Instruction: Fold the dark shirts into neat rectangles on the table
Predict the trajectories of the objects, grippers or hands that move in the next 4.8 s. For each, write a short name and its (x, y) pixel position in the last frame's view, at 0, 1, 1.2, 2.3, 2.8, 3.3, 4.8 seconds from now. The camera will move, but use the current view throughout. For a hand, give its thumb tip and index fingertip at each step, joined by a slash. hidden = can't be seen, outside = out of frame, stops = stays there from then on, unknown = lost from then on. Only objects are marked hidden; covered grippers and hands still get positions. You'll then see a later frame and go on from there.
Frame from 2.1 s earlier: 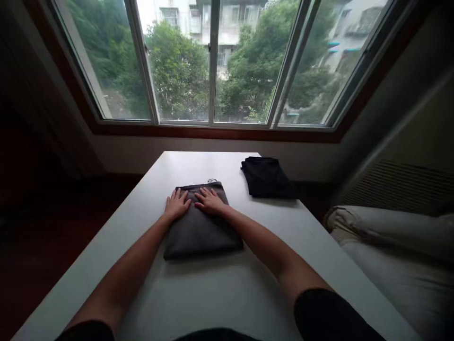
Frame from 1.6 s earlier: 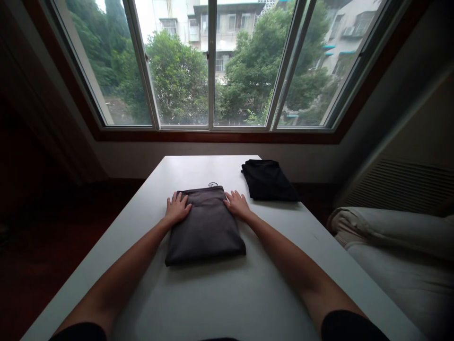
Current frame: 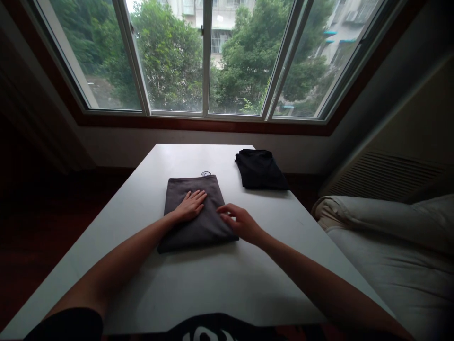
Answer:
left hand: (204, 206)/(208, 196) (162, 229)/(168, 224) (162, 240)/(167, 234) (165, 244)/(167, 247) (161, 256)/(172, 247) (177, 235)/(183, 234) (189, 190)/(188, 182)
right hand: (222, 215)/(217, 212) (205, 224)/(203, 213) (197, 228)/(194, 215) (192, 248)/(189, 217) (209, 239)/(204, 217) (205, 227)/(201, 213) (199, 194)/(203, 183)

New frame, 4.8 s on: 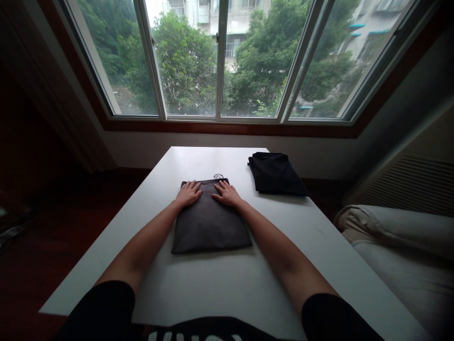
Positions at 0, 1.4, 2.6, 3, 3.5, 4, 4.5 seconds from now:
left hand: (201, 191)/(200, 184) (192, 198)/(190, 189) (212, 214)/(213, 202) (212, 213)/(213, 202) unknown
right hand: (211, 196)/(215, 185) (220, 196)/(223, 185) (227, 191)/(226, 186) stops

